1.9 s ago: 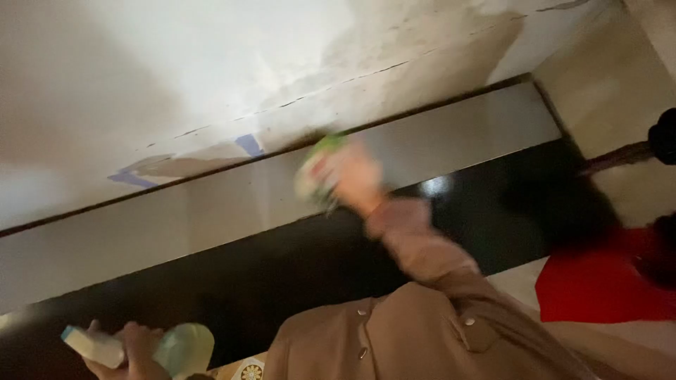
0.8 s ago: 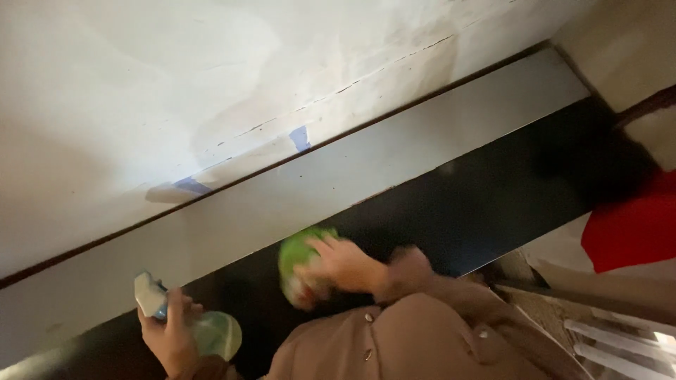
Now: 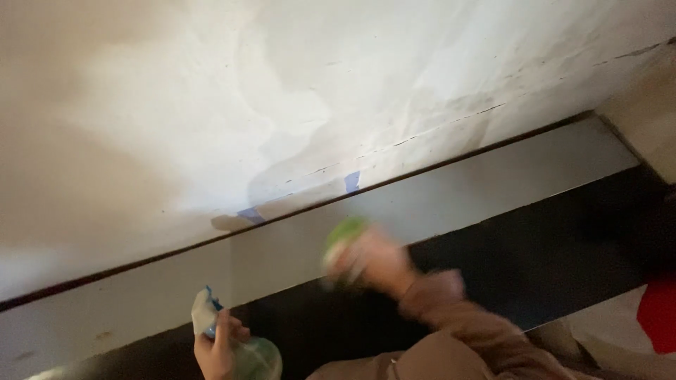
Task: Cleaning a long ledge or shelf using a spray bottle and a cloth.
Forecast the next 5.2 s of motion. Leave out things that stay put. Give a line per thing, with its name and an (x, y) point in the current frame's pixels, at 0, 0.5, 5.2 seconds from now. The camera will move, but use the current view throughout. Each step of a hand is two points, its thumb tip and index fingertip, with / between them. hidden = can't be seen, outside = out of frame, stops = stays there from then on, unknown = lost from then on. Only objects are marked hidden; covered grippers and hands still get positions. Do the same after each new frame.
green floral cleaning cloth: (346, 251) (491, 245) (523, 195)
left hand: (223, 312)/(226, 315) (212, 314)/(205, 316) unknown
right hand: (349, 248)/(347, 228) (454, 277)/(446, 261) (522, 206)/(529, 196)

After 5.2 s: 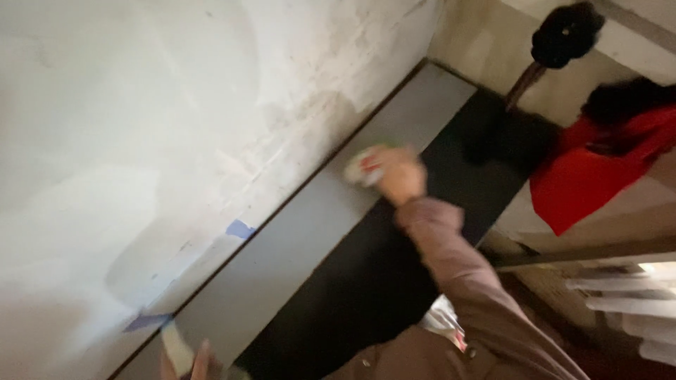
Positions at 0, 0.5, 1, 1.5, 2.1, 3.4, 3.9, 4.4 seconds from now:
clear spray bottle with white and blue trigger: hidden (207, 329) (255, 347) (285, 331) (309, 273) (245, 298) (388, 234) (367, 239)
green floral cleaning cloth: (369, 166) (423, 252) (344, 167) (268, 277) (273, 273) outside (374, 284) outside
right hand: (372, 176)/(375, 164) (435, 249)/(424, 239) (351, 175)/(353, 146) (293, 300)/(268, 275) (303, 290)/(286, 263) (233, 312)/(214, 293) (378, 239)/(362, 199) (357, 245)/(343, 213)

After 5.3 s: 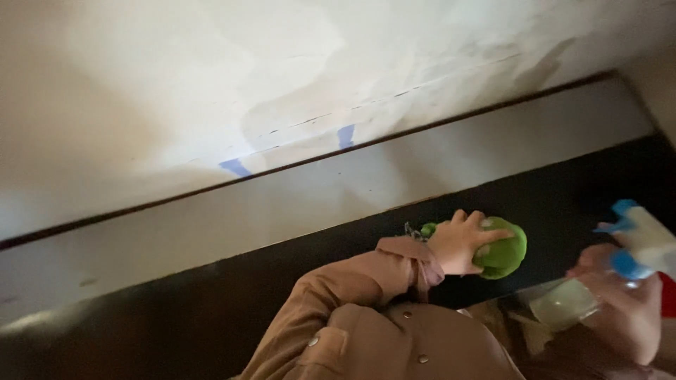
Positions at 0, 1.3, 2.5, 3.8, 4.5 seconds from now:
clear spray bottle with white and blue trigger: (591, 285) (538, 244) (513, 240) (585, 273) (544, 238)
green floral cleaning cloth: (494, 246) (389, 193) (192, 198) (413, 264) (556, 208)
left hand: (471, 267)/(505, 223) (383, 216)/(386, 169) (218, 209)/(169, 192) (403, 286)/(418, 245) (528, 217)/(531, 198)
right hand: (561, 262)/(576, 220) (524, 239)/(533, 193) (498, 236)/(508, 188) (576, 281)/(569, 219) (530, 243)/(541, 215)

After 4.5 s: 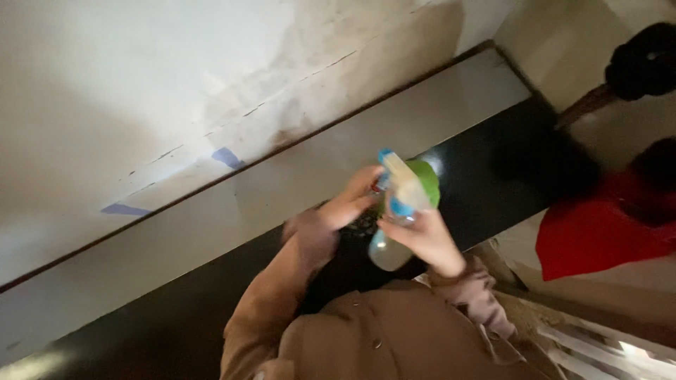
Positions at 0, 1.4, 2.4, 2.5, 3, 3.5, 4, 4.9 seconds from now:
clear spray bottle with white and blue trigger: (396, 224) (318, 267) (294, 267) (292, 271) (287, 257) (267, 282) (257, 260) (215, 297)
green floral cleaning cloth: (414, 188) (491, 144) (441, 207) (473, 164) (355, 187) (493, 110) (358, 221) (337, 224)
left hand: (388, 204)/(393, 183) (316, 241)/(306, 214) (287, 244)/(284, 228) (281, 247)/(271, 225) (275, 237)/(271, 221) (248, 265)/(233, 243) (243, 249)/(230, 230) (198, 286)/(177, 272)
right hand: (385, 232)/(389, 202) (492, 161)/(505, 133) (460, 208)/(456, 186) (490, 174)/(494, 151) (372, 189)/(363, 171) (495, 120)/(507, 96) (370, 227)/(353, 211) (353, 232)/(333, 212)

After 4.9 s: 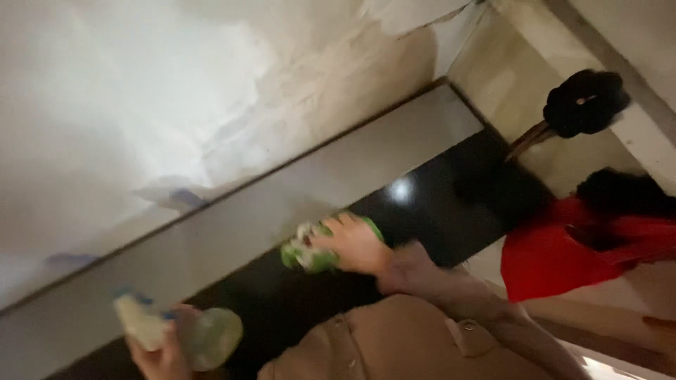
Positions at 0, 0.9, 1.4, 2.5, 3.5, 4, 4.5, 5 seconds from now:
clear spray bottle with white and blue trigger: (190, 331) outside outside outside outside (89, 350) (65, 338) (70, 328)
green floral cleaning cloth: (319, 245) (246, 288) (392, 157) (219, 201) (79, 351) outside (117, 346) (150, 341)
left hand: (171, 321)/(146, 307) (96, 375)/(62, 368) outside outside outside (110, 348)/(55, 345) (151, 340)/(102, 338) (194, 351)/(146, 323)
right hand: (336, 252)/(315, 233) (268, 279)/(253, 263) (387, 158)/(405, 139) (236, 212)/(234, 198) (103, 355)/(80, 321) (89, 374)/(35, 345) (34, 364)/(25, 350) (24, 359)/(19, 348)

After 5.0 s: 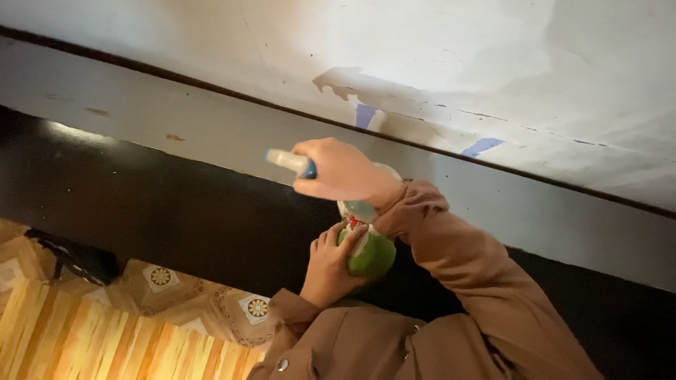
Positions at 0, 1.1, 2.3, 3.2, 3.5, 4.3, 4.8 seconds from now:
clear spray bottle with white and blue trigger: (340, 188) (526, 264) (558, 289) (573, 324) (565, 311) (575, 325) (591, 344)
green floral cleaning cloth: (365, 249) (233, 253) hidden (198, 223) (302, 273) (155, 248) (371, 211)
left hand: (369, 280)/(364, 227) (242, 281)/(215, 246) unknown
right hand: (301, 182)/(295, 166) (508, 235)/(505, 207) (547, 261)/(545, 233) (570, 293)/(571, 265) (552, 284)/(549, 253) (569, 298)/(570, 267) (588, 320)/(589, 288)

